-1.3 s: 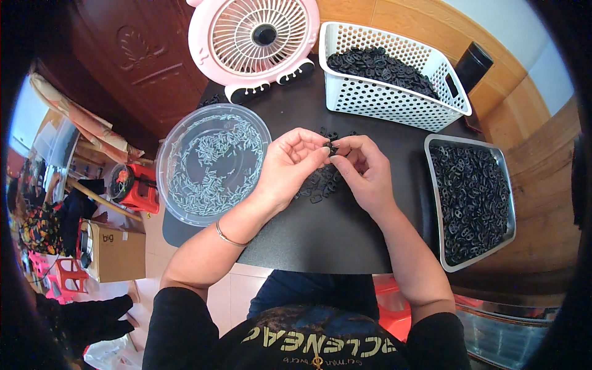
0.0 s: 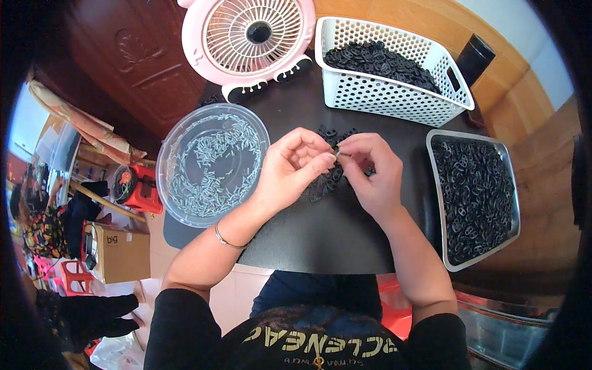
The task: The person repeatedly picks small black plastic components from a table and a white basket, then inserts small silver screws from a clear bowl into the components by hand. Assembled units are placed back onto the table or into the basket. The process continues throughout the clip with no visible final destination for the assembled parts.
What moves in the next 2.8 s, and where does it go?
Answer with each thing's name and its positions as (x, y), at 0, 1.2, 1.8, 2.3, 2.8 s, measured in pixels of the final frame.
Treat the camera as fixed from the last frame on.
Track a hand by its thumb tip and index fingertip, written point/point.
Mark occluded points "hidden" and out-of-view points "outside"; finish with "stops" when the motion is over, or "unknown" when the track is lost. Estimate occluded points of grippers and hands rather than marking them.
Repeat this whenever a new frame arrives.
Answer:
small black plastic component: hidden hidden (340, 156) (328, 144) (328, 144)
left hand: (331, 163)/(327, 155) (329, 179)/(336, 164) (329, 161)/(332, 153) (319, 146)/(327, 134) (319, 144)/(326, 133)
right hand: (344, 155)/(349, 149) (367, 131)/(371, 128) (355, 139)/(355, 134) (343, 154)/(340, 142) (342, 154)/(341, 145)

